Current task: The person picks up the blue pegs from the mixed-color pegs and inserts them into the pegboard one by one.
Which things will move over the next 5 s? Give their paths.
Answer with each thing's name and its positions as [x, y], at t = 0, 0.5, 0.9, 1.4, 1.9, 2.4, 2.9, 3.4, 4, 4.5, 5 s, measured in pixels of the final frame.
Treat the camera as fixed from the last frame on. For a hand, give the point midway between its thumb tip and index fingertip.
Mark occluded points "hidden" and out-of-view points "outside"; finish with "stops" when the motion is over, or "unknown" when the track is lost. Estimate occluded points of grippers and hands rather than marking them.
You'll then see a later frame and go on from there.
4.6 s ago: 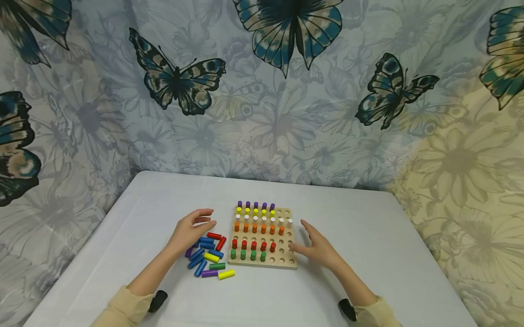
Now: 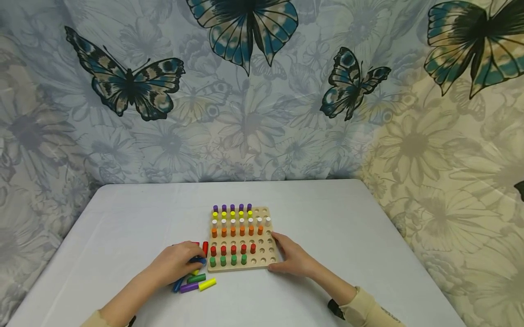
blue peg: [201, 260] [198, 258] [199, 252] [209, 239] [227, 234] [242, 231] [259, 233] [268, 234] stops
left hand: [210, 265] [208, 260] [210, 255] [218, 242] [235, 233] [251, 228] [268, 233] [277, 236] stops

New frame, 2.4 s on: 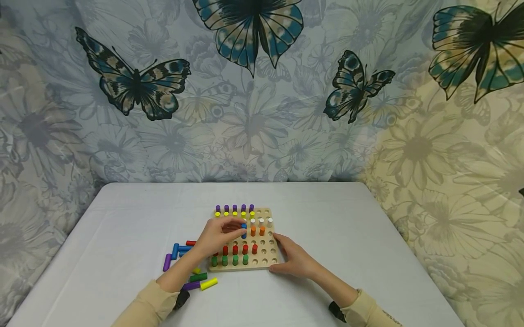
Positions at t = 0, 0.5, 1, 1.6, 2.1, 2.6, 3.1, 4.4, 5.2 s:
blue peg: [244, 231] [261, 234] [270, 235] [273, 236] stops
left hand: [253, 228] [270, 233] [279, 237] [282, 239] [282, 238] [282, 239] [282, 239] [242, 227] [213, 237]

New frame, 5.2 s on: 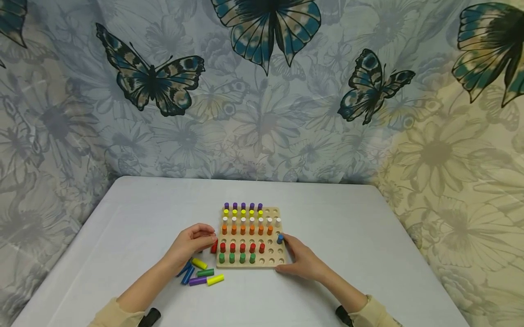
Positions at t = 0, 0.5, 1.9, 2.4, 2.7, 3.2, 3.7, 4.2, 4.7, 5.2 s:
blue peg: [196, 251] [196, 251] [198, 249] [200, 249] [201, 249] [202, 249] [203, 249] [203, 250] [203, 248] [212, 240]
left hand: [222, 235] [207, 243] [210, 252] [211, 253] [213, 253] [214, 254] [215, 254] [215, 254] [216, 252] [222, 243]

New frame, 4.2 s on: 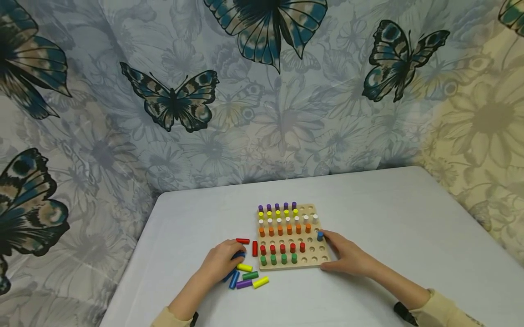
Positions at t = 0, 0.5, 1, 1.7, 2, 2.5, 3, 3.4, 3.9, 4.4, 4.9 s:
blue peg: [240, 254] [239, 252] [246, 244] [258, 231] [266, 229] [280, 228] [296, 231] [303, 233] [306, 234] stops
left hand: [252, 257] [253, 255] [257, 246] [268, 231] [274, 228] [291, 228] [307, 231] [314, 233] [317, 235] stops

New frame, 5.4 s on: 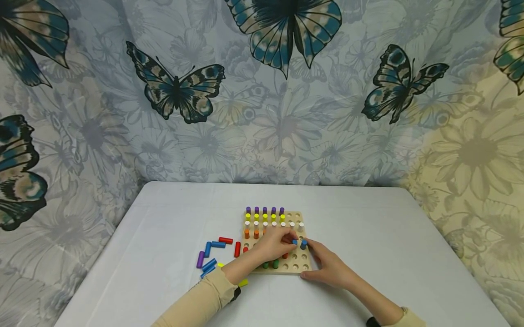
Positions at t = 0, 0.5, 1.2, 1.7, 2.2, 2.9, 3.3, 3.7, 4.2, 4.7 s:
left hand: [305, 244] [303, 242] [286, 237] [268, 237] [246, 242] [233, 253] [233, 256] [233, 259] [223, 253] [219, 252]

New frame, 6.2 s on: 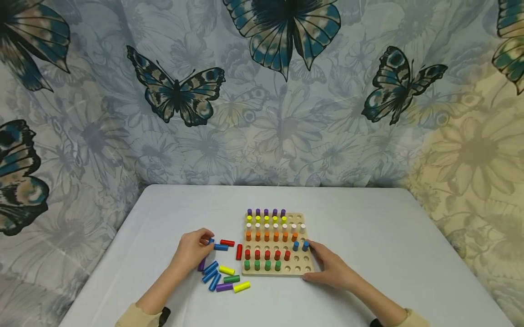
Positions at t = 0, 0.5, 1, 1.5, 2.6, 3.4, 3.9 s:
blue peg: [209, 241] [221, 238] [235, 237] [250, 237] [274, 237] [282, 242] [285, 243]
left hand: [221, 242] [231, 238] [245, 238] [260, 235] [284, 236] [293, 243] [296, 243]

